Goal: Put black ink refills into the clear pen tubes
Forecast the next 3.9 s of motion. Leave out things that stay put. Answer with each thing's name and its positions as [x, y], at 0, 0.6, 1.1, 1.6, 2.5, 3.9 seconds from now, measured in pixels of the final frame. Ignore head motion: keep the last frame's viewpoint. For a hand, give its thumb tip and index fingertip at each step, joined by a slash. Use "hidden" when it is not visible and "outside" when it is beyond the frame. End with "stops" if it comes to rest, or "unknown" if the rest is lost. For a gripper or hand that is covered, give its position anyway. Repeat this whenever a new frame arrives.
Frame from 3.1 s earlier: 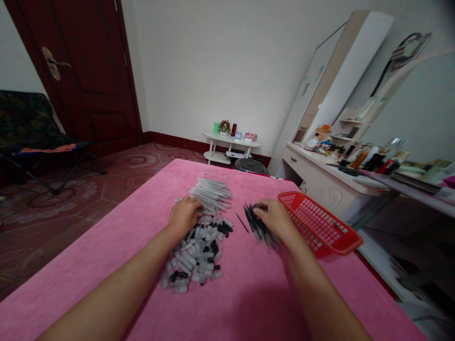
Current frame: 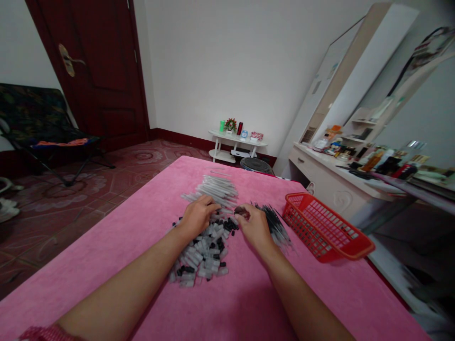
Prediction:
left hand: [212, 212]/[222, 209] [211, 213]/[223, 210] [211, 213]/[223, 210] [211, 213]/[223, 211] [213, 213]/[224, 211] [213, 195]/[209, 193]
right hand: [238, 216]/[235, 213] [237, 216]/[235, 215] [236, 213]/[237, 219] [234, 214]/[236, 219] [235, 213]/[236, 224] [236, 218]/[234, 216]

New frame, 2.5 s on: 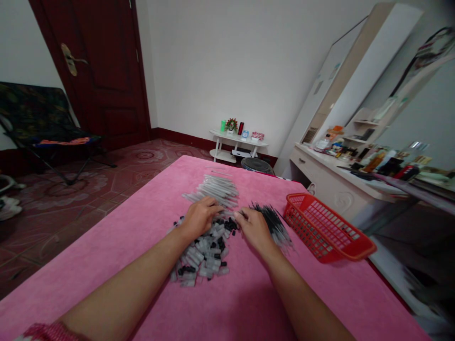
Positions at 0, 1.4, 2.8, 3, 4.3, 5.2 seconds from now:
clear pen tube: [211, 207] [207, 196] [220, 207] [215, 200] [219, 207] [224, 214]
left hand: [214, 213]/[225, 211] [214, 195]/[210, 193] [228, 209]/[222, 205] [224, 204]/[219, 202] [226, 205]/[219, 203] [231, 208]/[225, 207]
right hand: [236, 212]/[237, 224] [237, 218]/[235, 215] [235, 221]/[238, 227] [236, 212]/[236, 220] [235, 217]/[240, 223] [229, 214]/[230, 229]

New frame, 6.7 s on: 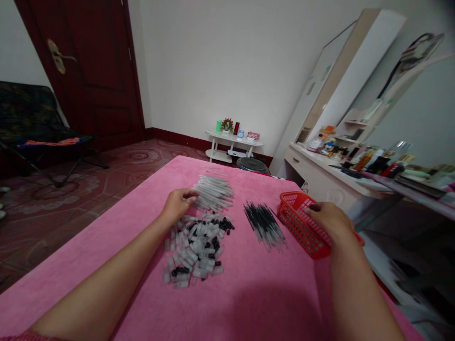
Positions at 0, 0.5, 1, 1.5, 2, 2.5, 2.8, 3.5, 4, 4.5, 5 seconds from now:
clear pen tube: hidden hidden hidden [192, 202] [195, 204] [192, 189] [191, 194] [197, 203] stops
black ink refill: hidden hidden [245, 213] [233, 217] [231, 217] hidden hidden hidden hidden hidden hidden
black pen end plug: hidden hidden hidden hidden hidden hidden [231, 229] [230, 214] stops
left hand: [197, 198]/[199, 196] [194, 208]/[200, 206] [201, 206]/[206, 206] [204, 206]/[210, 205] [205, 212]/[217, 212] [193, 194]/[197, 191] [196, 196]/[199, 193] [210, 214]/[219, 212] stops
right hand: [307, 208]/[310, 208] [257, 223]/[259, 223] [253, 222]/[252, 222] [241, 221]/[237, 221] [240, 220]/[235, 220] [239, 214]/[237, 213] [233, 229]/[235, 227] [232, 218]/[229, 215] stops

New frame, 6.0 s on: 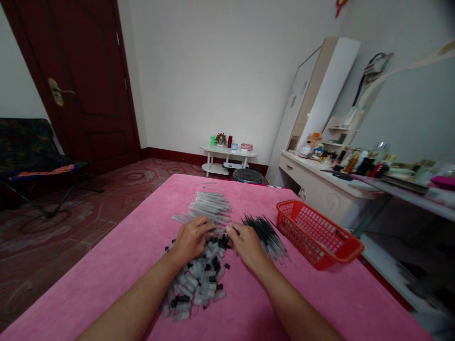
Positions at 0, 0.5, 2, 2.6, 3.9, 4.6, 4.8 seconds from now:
clear pen tube: [210, 227] [211, 228] [196, 222] [199, 216] [211, 221] [219, 228] [239, 211]
clear pen cap: hidden hidden [218, 248] [228, 227] [231, 227] hidden hidden
left hand: [211, 232]/[218, 229] [212, 233]/[218, 231] [205, 225]/[211, 221] [204, 212]/[201, 212] [213, 220]/[207, 220] [225, 232]/[222, 229] [214, 220]/[214, 218]
right hand: [228, 229]/[229, 240] [227, 230]/[229, 241] [220, 254]/[215, 250] [226, 234]/[223, 230] [233, 231]/[228, 231] [227, 235]/[229, 243] [247, 218]/[245, 221]

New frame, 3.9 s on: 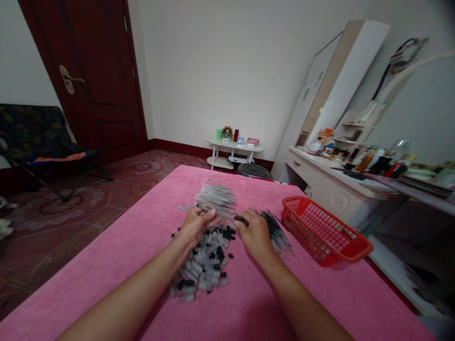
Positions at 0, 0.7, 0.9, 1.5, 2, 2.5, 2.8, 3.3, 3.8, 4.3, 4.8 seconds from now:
clear pen tube: [217, 212] [224, 219] [245, 204] hidden hidden hidden hidden hidden hidden hidden hidden
black ink refill: hidden hidden hidden hidden [254, 222] [240, 227] [235, 228] hidden hidden hidden hidden
black pen end plug: hidden hidden hidden [231, 256] [231, 256] [231, 256] [231, 256] [231, 256] [230, 248] [237, 218] [235, 220]
left hand: [219, 211]/[213, 211] [231, 223]/[228, 220] [220, 211]/[219, 210] [196, 220]/[201, 217] [205, 217]/[208, 216] [214, 220]/[220, 218] [216, 223]/[223, 224] [206, 210]/[211, 206] [204, 209]/[208, 205] [215, 219]/[221, 217] [216, 220]/[223, 218]
right hand: [238, 223]/[233, 223] [232, 227]/[234, 235] [254, 211]/[251, 214] [280, 213]/[279, 214] [262, 233]/[262, 232] [247, 230]/[240, 228] [246, 232]/[240, 232] [242, 211]/[243, 209] [233, 255]/[231, 254] [238, 221]/[235, 221] [238, 224]/[234, 221]

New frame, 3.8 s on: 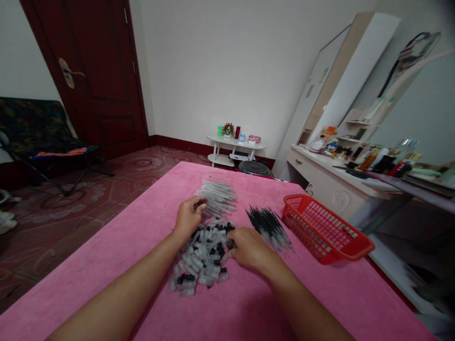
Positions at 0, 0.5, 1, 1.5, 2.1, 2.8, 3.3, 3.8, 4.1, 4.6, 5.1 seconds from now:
clear pen tube: [200, 204] [203, 209] [203, 210] [204, 209] [204, 211] [207, 213] [218, 217] stops
black pen end plug: [230, 244] [238, 215] [236, 216] [236, 213] [235, 214] [235, 216] hidden hidden hidden hidden hidden
left hand: [205, 205]/[209, 201] [215, 215]/[222, 214] [217, 216]/[224, 215] [214, 211]/[218, 209] [218, 215]/[223, 213] [219, 219]/[226, 218] [220, 218]/[226, 217] stops
right hand: [233, 251]/[231, 250] [239, 218]/[236, 218] [239, 220]/[235, 218] [240, 216]/[235, 214] [238, 216]/[234, 214] [238, 220]/[235, 220] [236, 214]/[237, 225] [235, 216]/[237, 226] [236, 216]/[238, 226] [235, 216]/[238, 224] [237, 211]/[235, 230]

